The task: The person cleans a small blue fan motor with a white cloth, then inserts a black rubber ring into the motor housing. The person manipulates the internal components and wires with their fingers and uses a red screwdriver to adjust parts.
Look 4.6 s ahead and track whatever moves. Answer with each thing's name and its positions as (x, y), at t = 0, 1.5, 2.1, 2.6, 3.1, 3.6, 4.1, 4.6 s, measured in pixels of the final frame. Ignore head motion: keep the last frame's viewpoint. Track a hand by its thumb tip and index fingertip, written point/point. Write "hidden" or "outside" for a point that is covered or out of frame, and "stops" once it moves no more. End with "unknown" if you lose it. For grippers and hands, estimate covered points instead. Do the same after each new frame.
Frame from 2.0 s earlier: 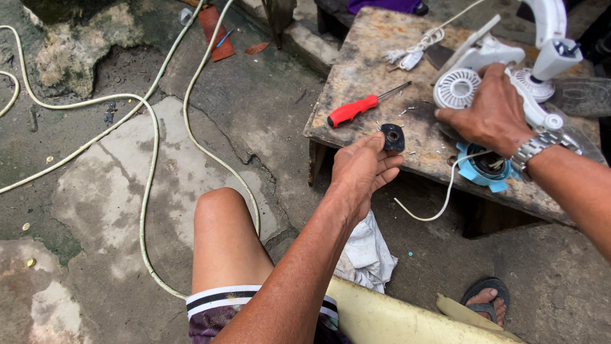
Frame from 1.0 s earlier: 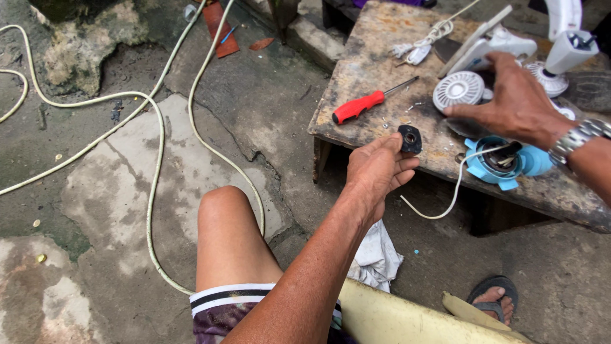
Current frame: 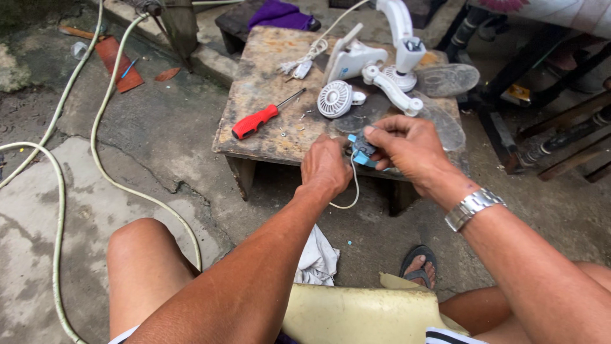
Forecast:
black plastic motor plate with center hole: (364, 144) hidden (368, 148) (370, 130) (368, 134) (363, 143) (358, 144) (356, 148)
left hand: (344, 161)/(347, 143) (326, 129)/(336, 108) (319, 117)/(328, 102) (330, 118)/(329, 112) (342, 134)/(347, 128) (345, 142)/(346, 132) (346, 151)/(343, 134) (344, 157)/(342, 135)
right hand: (368, 132)/(371, 133) (338, 125)/(335, 134) (355, 111)/(356, 122) (371, 129)/(364, 98) (362, 156)/(367, 104) (355, 166)/(362, 127) (356, 164)/(365, 131) (354, 165)/(360, 134)

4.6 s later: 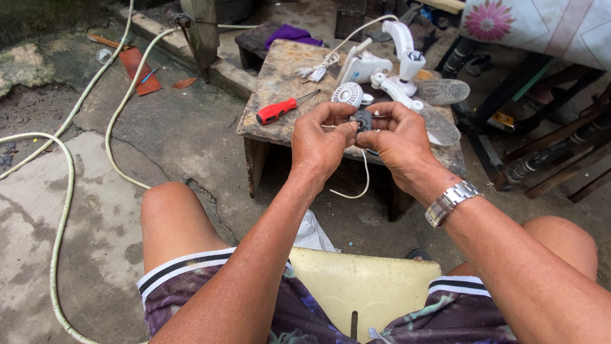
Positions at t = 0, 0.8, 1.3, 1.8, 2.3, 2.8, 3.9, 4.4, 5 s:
left hand: (353, 126)/(352, 110) (349, 128)/(350, 113) (347, 127)/(348, 115) (348, 132)/(348, 120) (345, 135)/(339, 119) (346, 137)/(341, 128) (348, 138)/(342, 127) (344, 132)/(341, 121) (343, 119)/(343, 109)
right hand: (359, 136)/(366, 113) (357, 139)/(363, 116) (356, 141)/(361, 118) (355, 144)/(357, 118) (354, 142)/(354, 120) (356, 141)/(354, 122) (356, 142)/(349, 127) (355, 141)/(353, 118) (362, 125)/(357, 107)

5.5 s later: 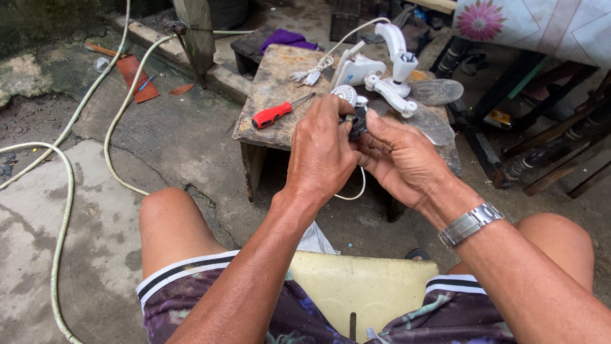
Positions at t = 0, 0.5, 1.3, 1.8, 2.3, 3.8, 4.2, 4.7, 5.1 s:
black plastic motor plate with center hole: (358, 121) (357, 116) (344, 137) (348, 134) (354, 136) (362, 136) (366, 125) stops
left hand: (344, 125)/(344, 112) (347, 113)/(349, 100) (331, 134)/(334, 126) (335, 130)/(340, 123) (344, 130)/(347, 124) (343, 131)/(350, 133) (350, 129)/(358, 126) stops
right hand: (372, 114)/(353, 119) (361, 121)/(366, 100) (354, 140)/(345, 130) (359, 137)/(351, 128) (361, 144)/(363, 130) (362, 150)/(372, 130) (381, 132)/(367, 139) (384, 131)/(365, 136) (379, 133)/(371, 129)

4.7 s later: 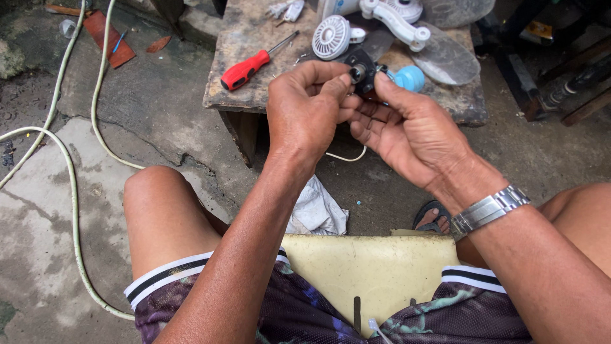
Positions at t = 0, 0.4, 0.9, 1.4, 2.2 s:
black plastic motor plate with center hole: (360, 72) (358, 73) (355, 76) (356, 77) (357, 85)
left hand: (344, 75)/(347, 71) (343, 74)/(345, 74) (341, 76)/(342, 77) (345, 78)/(347, 79) (349, 91)/(347, 78)
right hand: (382, 76)/(359, 87) (376, 80)/(367, 75) (376, 80)/(362, 61) (370, 83)/(364, 64) (367, 92)/(364, 73)

